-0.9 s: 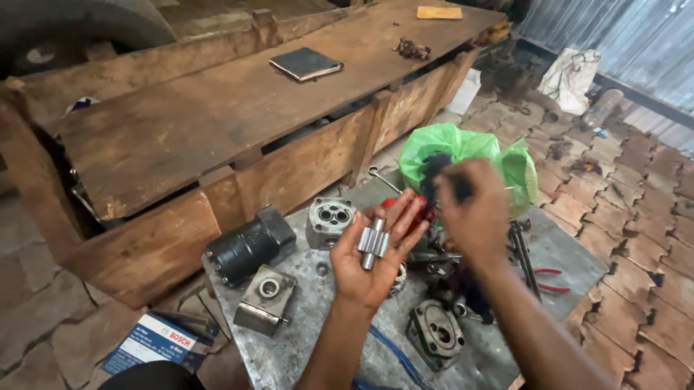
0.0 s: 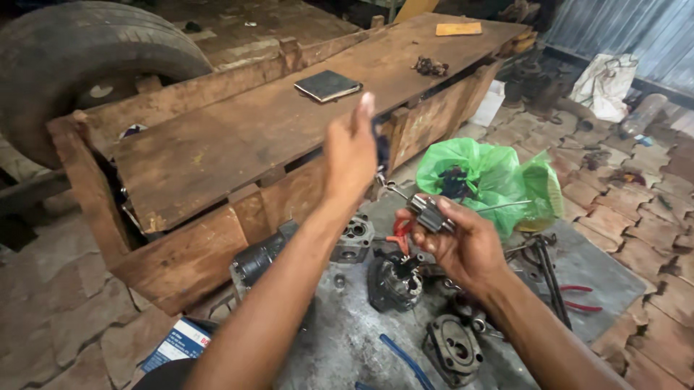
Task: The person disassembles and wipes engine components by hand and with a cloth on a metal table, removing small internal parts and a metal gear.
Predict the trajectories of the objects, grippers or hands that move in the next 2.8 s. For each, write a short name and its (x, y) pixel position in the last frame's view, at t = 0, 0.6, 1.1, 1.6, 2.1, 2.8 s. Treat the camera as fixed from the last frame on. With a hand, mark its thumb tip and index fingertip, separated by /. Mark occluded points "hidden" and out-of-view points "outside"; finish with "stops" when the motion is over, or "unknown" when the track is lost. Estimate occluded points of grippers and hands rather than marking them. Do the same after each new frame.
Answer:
silver metal gear with shaft: (430, 213) (426, 236) (417, 237) (426, 251) (422, 240) (418, 219)
dark blue cloth: (380, 148) (409, 229) (400, 229) (417, 233) (385, 204) (395, 219)
left hand: (368, 106)/(380, 130) (408, 250)/(417, 221) (396, 199)/(402, 208) (421, 238)/(411, 226) (373, 185)/(389, 211) (393, 205)/(398, 211)
right hand: (443, 200)/(417, 202) (423, 216)/(416, 240) (429, 217)/(415, 234) (428, 232)/(419, 246) (434, 216)/(409, 237) (433, 202)/(420, 230)

